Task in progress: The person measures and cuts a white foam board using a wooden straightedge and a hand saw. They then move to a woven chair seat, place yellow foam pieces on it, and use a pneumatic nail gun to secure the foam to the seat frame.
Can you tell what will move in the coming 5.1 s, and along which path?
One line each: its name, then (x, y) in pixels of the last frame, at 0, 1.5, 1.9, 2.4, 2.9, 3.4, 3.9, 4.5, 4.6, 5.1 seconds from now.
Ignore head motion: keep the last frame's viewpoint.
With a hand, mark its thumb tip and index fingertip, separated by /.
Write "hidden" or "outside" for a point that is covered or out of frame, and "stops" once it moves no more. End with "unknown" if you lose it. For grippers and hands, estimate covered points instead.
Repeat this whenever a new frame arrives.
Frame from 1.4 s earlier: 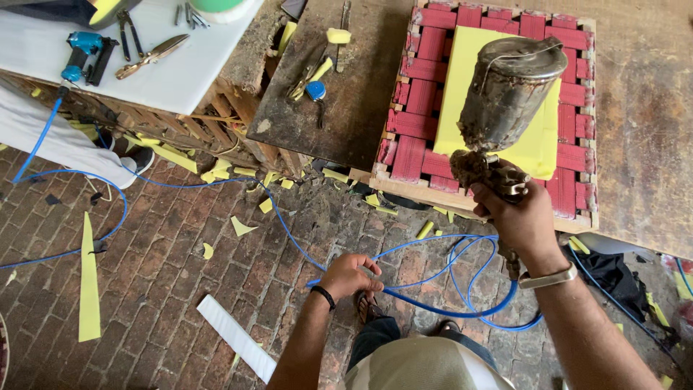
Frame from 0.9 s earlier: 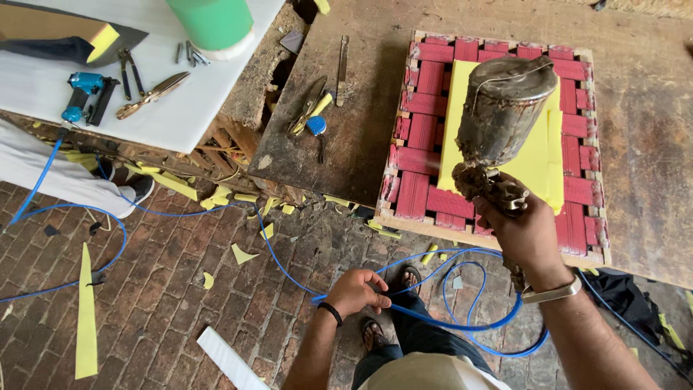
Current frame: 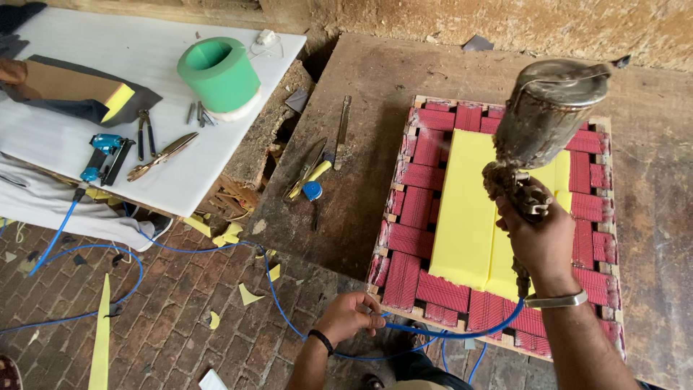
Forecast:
metal spray gun with cup: (531, 149) (504, 351) outside outside outside outside (676, 237) (533, 275) (519, 294) outside
blue air hose: (444, 335) outside outside outside outside outside outside outside outside outside
left hand: (385, 320)/(379, 313) (348, 369)/(355, 352) outside outside outside (422, 388)/(416, 375) (387, 369)/(382, 356) (349, 364)/(352, 345) (346, 367)/(350, 346) outside/(366, 374)
right hand: (501, 202)/(514, 184) (450, 388)/(468, 371) outside outside outside outside (595, 285)/(602, 274) (488, 328)/(508, 311) (476, 346)/(483, 337) outside

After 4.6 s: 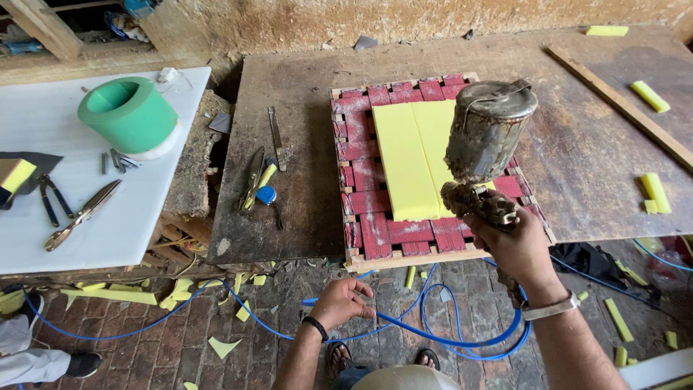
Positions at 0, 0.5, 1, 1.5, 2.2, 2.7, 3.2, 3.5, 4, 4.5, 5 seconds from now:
metal spray gun with cup: (484, 168) (546, 235) (555, 187) (588, 153) (612, 227) (642, 172) (611, 178) (620, 166) (574, 177) (567, 203) (561, 176)
blue air hose: (436, 340) (451, 389) (456, 359) (456, 333) (469, 376) (477, 340) (484, 346) (481, 335) (475, 344) (484, 363) (472, 342)
left hand: (375, 314)/(370, 297) (392, 333)/(393, 312) (393, 324)/(389, 306) (392, 318)/(385, 304) (409, 318)/(407, 302) (409, 314)/(405, 300) (418, 313)/(412, 298) (416, 314)/(408, 299) (411, 315)/(403, 298) (418, 321)/(413, 302) (408, 316)/(401, 300)
right hand: (472, 219)/(473, 214) (519, 282)/(523, 265) (520, 239)/(527, 222) (542, 207)/(560, 184) (566, 268)/(575, 252) (584, 220)/(587, 215) (574, 224)/(575, 219) (574, 218)/(578, 201) (547, 225)/(550, 211) (542, 252)/(541, 247) (535, 225)/(537, 226)

